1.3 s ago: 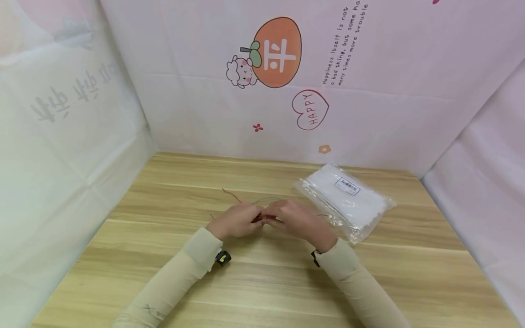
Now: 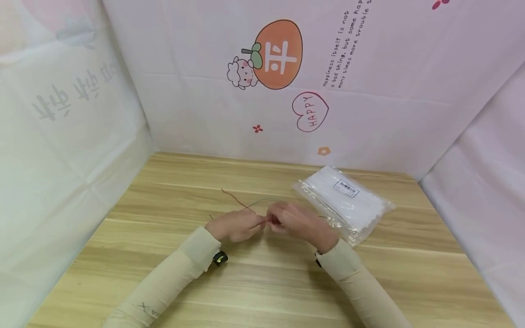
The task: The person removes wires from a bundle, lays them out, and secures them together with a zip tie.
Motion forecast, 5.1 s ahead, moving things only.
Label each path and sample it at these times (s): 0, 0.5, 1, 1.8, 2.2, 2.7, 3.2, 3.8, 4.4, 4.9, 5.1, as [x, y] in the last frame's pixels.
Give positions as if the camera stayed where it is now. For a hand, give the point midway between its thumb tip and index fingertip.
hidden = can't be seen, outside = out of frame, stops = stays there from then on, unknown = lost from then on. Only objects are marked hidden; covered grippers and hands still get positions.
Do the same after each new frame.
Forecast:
left hand: [269, 227] [264, 223] [256, 224] [251, 219] [248, 222] [230, 224] [225, 224] [216, 223] [247, 224] [241, 226] [239, 224]
right hand: [275, 223] [278, 220] [298, 215] [299, 215] [292, 217] [311, 213] [307, 213] [320, 213] [311, 217] stops

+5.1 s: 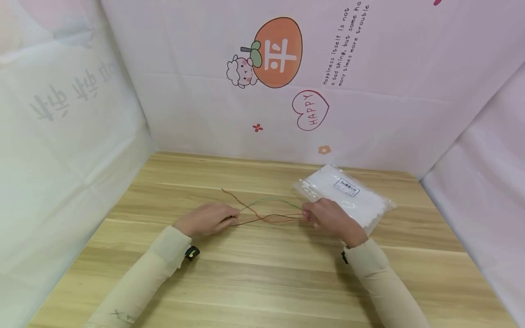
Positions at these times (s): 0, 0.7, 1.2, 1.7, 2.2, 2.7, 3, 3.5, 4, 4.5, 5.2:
bundle of thin colored wires: [268, 216] [267, 216] [267, 216] [267, 215] [263, 215] [258, 217] [258, 217] [263, 216] stops
left hand: [239, 223] [235, 218] [236, 217] [250, 216] [264, 219] [269, 218] [269, 217] [262, 220] [265, 221] [250, 223] [233, 221]
right hand: [311, 217] [310, 218] [309, 218] [297, 217] [273, 219] [263, 219] [264, 217] [278, 215] [277, 218] [303, 213] [313, 210]

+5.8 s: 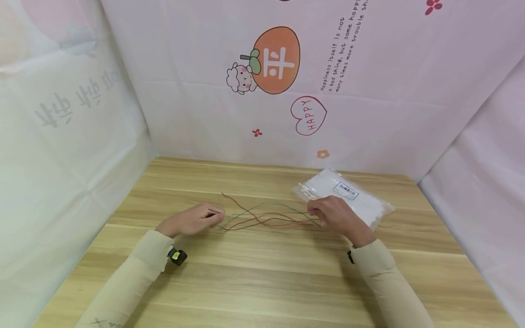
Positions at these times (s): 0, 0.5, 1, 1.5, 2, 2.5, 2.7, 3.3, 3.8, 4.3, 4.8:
left hand: [224, 220] [220, 220] [217, 216] [221, 217] [219, 220] [226, 221] [235, 223] [267, 229] [272, 229] [273, 227] [276, 229]
right hand: [317, 213] [319, 215] [323, 217] [319, 220] [313, 221] [311, 220] [301, 224] [272, 227] [269, 223] [270, 220] [273, 223]

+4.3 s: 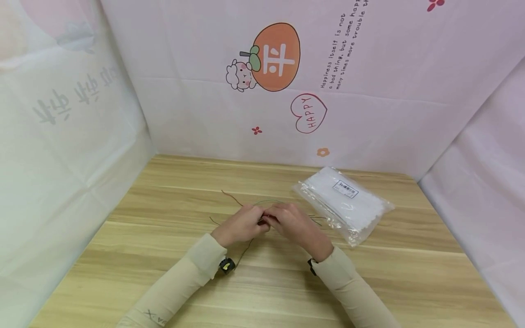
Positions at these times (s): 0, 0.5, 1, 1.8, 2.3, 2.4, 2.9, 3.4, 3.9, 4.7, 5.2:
left hand: [272, 225] [275, 227] [275, 232] [280, 227] [269, 233] [270, 234] [269, 233] [271, 231] [265, 233] [268, 230] [257, 227]
right hand: [269, 218] [273, 221] [275, 227] [277, 229] [276, 231] [276, 231] [275, 230] [275, 228] [280, 224] [286, 223] [294, 221]

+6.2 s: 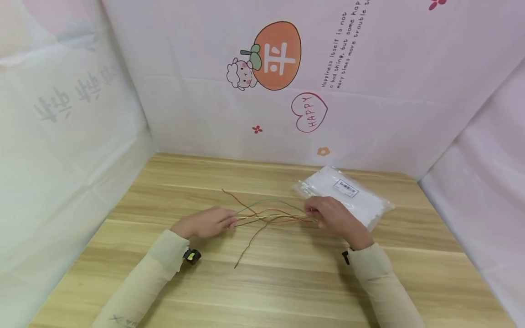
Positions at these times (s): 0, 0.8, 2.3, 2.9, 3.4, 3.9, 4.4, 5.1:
left hand: [239, 224] [219, 218] [239, 219] [252, 223] [264, 227] [272, 227] [273, 228] [268, 225]
right hand: [318, 214] [317, 214] [313, 214] [291, 216] [272, 219] [268, 219] stops

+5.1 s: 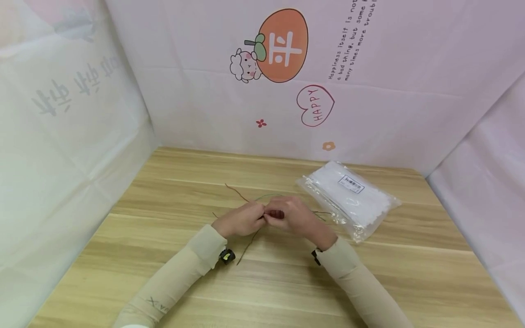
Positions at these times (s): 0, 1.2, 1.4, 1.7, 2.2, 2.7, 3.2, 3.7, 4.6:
left hand: [272, 223] [253, 220] [250, 218] [246, 218] [235, 219] [233, 219] [231, 217] stops
right hand: [270, 216] [306, 207] [306, 207] [311, 206] [321, 204] [325, 204] [326, 206] [329, 208] [324, 209]

